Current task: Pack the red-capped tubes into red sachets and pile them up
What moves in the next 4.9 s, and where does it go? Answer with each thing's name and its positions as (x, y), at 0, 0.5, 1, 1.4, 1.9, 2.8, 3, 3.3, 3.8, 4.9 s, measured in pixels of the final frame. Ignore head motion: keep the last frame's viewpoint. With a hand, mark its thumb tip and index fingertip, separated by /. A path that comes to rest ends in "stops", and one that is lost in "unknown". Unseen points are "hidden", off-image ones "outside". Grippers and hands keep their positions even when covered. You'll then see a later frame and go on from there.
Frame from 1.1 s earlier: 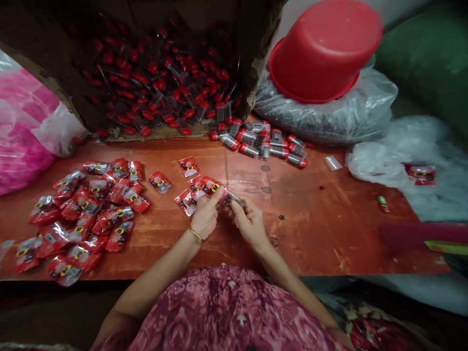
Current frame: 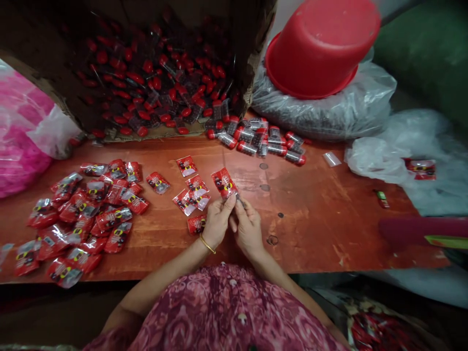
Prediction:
red-capped tube: (232, 194) (221, 201) (217, 202) hidden hidden hidden hidden hidden hidden hidden
red sachet: (224, 183) (210, 188) (210, 195) (129, 195) (137, 205) stops
red-capped tube: hidden hidden hidden hidden hidden (241, 189) (249, 198) stops
red sachet: (196, 185) (196, 185) (196, 185) (196, 185) (196, 185) (196, 185) (196, 185) (196, 185) (196, 183) (203, 178)
red-capped tube: hidden hidden hidden hidden hidden (233, 178) (236, 187) (233, 186) (238, 186) (245, 187)
left hand: (236, 197)/(242, 199) (229, 191)/(236, 195) (219, 195)/(225, 209) (130, 189)/(146, 188) (206, 211)/(197, 187) (207, 208)/(203, 189) (204, 206)/(196, 185) (190, 204)/(187, 194) (197, 186)/(198, 184) (202, 188)/(200, 186)
right hand: (236, 201)/(230, 201) (227, 209)/(220, 203) (219, 209)/(221, 210) (204, 188)/(204, 194) (195, 112)/(203, 102) (221, 155)/(218, 145) (232, 165)/(230, 153) (232, 199)/(228, 197) (236, 198)/(234, 196) (209, 181)/(212, 194)

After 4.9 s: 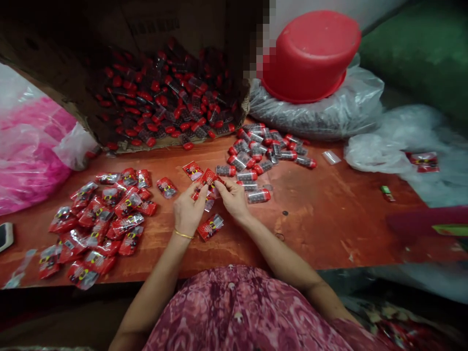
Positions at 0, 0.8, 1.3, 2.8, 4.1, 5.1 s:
red-capped tube: (258, 196) (261, 197) (269, 197) (239, 204) (228, 203) (209, 207)
red sachet: (208, 179) (227, 194) (231, 196) (225, 192) (219, 191) (202, 198)
left hand: (208, 189)/(206, 187) (225, 188)/(221, 193) (230, 189)/(228, 196) (238, 193)/(235, 200) (231, 190)/(234, 193) (208, 196)/(215, 203)
right hand: (214, 181)/(217, 194) (252, 200)/(259, 195) (273, 203)/(271, 198) (248, 205)/(240, 204) (238, 204)/(237, 204) (213, 210)/(212, 202)

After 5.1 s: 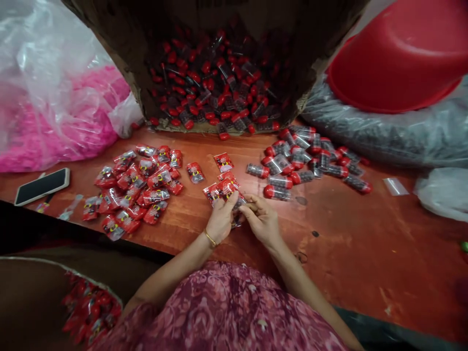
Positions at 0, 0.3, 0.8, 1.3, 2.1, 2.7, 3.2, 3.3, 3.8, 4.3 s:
red sachet: (230, 190) (197, 184) (190, 179) stops
red-capped tube: (277, 193) (277, 193) (280, 204) (281, 203) (296, 205) (296, 205) (291, 205) (292, 208) (283, 214) (277, 206)
red sachet: (229, 180) (229, 180) (229, 180) (230, 178) (254, 176) (260, 186) (261, 190) (259, 190) (263, 195) (259, 190)
left hand: (240, 191)/(243, 199) (199, 178)/(209, 183) (217, 191)/(215, 201) (232, 180)/(235, 181) (245, 184)/(242, 185) (263, 190)/(254, 198) (261, 185)/(253, 192) (260, 185)/(254, 191) (265, 191)/(257, 197) (275, 201)/(264, 195)
right hand: (239, 206)/(239, 197) (237, 196)/(237, 190) (281, 207)/(282, 196) (283, 206)/(285, 198) (263, 183)/(257, 192) (264, 191)/(260, 204) (291, 210)/(296, 205) (290, 213)/(293, 212) (282, 214)/(279, 213) (276, 209)/(273, 207)

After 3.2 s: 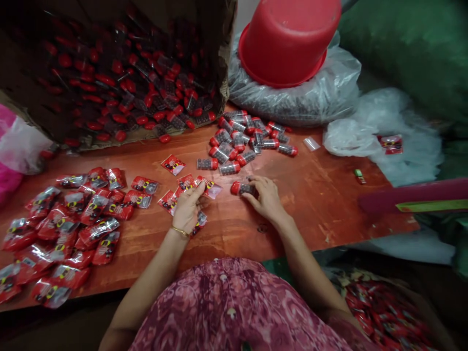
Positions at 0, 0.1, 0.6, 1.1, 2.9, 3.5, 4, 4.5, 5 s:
red-capped tube: (244, 189) (244, 192) (232, 202) (226, 197) hidden hidden hidden hidden hidden
red sachet: (208, 187) (207, 187) (209, 192) (205, 188) (118, 208) (117, 214) stops
red-capped tube: (230, 169) (230, 169) (230, 169) (230, 169) (236, 165) (237, 179) (237, 182) (237, 182) (239, 178)
red sachet: (186, 182) (186, 182) (186, 182) (186, 182) (186, 182) (187, 184) (192, 181) (203, 192) (202, 186)
left hand: (206, 183)/(204, 190) (206, 182)/(205, 190) (210, 188)/(208, 195) (220, 194)/(213, 191) (133, 205)/(121, 207) (188, 182)/(189, 183) (188, 177)/(190, 178) (204, 187)/(207, 194) (206, 185)/(203, 188)
right hand: (245, 193)/(248, 187) (244, 197)/(246, 195) (232, 203)/(232, 202) (226, 200)/(226, 198) (223, 177)/(228, 171) (219, 194)/(219, 190) (200, 186)/(199, 185) (211, 186)/(214, 198) (220, 181)/(226, 184)

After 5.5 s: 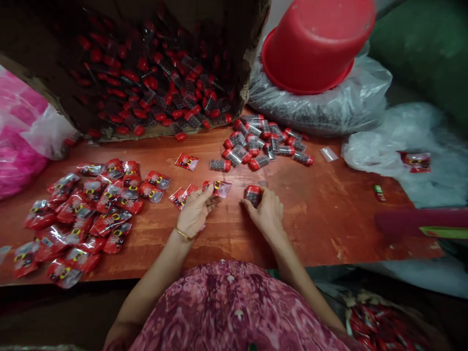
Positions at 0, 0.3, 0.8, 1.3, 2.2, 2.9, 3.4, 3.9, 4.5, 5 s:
red-capped tube: (253, 195) (248, 197) (244, 211) (240, 205) (220, 198) hidden hidden hidden hidden hidden
red sachet: (217, 188) (219, 189) (222, 196) (220, 191) (207, 188) (144, 201) stops
red sachet: (190, 191) (190, 191) (190, 191) (190, 191) (190, 191) (197, 194) (207, 185) stops
left hand: (216, 185)/(216, 189) (220, 189)/(217, 195) (223, 193)/(224, 193) (233, 197)/(229, 195) (221, 193)/(221, 198) (147, 205)/(140, 224) (208, 189)/(204, 187) (205, 185)/(203, 186) (204, 190)/(202, 185) (207, 182)/(206, 185)
right hand: (245, 199)/(257, 188) (246, 206)/(249, 184) (241, 216)/(238, 206) (237, 206)/(236, 199) (218, 196)/(227, 200) (200, 194)/(202, 188) (213, 186)/(214, 184) (211, 187)/(214, 183) (212, 186)/(213, 190) (217, 183)/(216, 182)

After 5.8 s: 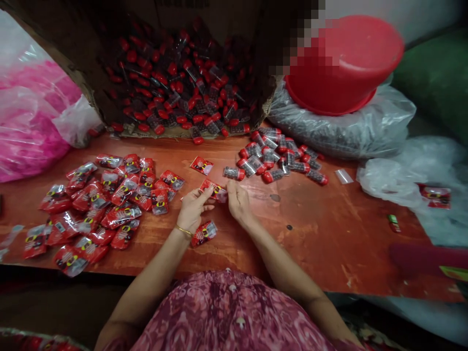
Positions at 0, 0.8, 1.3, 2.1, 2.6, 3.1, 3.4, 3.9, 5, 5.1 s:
red-capped tube: (234, 174) (258, 196) (257, 214) (249, 210) (233, 204) (224, 205) (231, 204) hidden hidden hidden
red sachet: (214, 190) (224, 195) (224, 197) (224, 196) (219, 189) (215, 190) (220, 189) (217, 191) (166, 185) (166, 185)
red-capped tube: (273, 175) (273, 175) (273, 175) (273, 175) (273, 175) (273, 175) (273, 175) (273, 175) (269, 194) (272, 197)
left hand: (218, 186)/(213, 191) (225, 188)/(223, 198) (228, 192)/(226, 199) (243, 203)/(237, 202) (236, 195)/(235, 197) (226, 193)/(230, 198) (231, 197)/(238, 201) (214, 192)/(226, 202) (220, 191)/(221, 192) (219, 190)/(220, 190)
right hand: (226, 181)/(220, 188) (256, 199)/(266, 197) (260, 216)/(254, 212) (244, 211)/(240, 209) (233, 208)/(230, 210) (229, 211)/(227, 210) (231, 208)/(229, 208) (216, 198)/(225, 206) (248, 201)/(248, 195) (243, 202)/(242, 196)

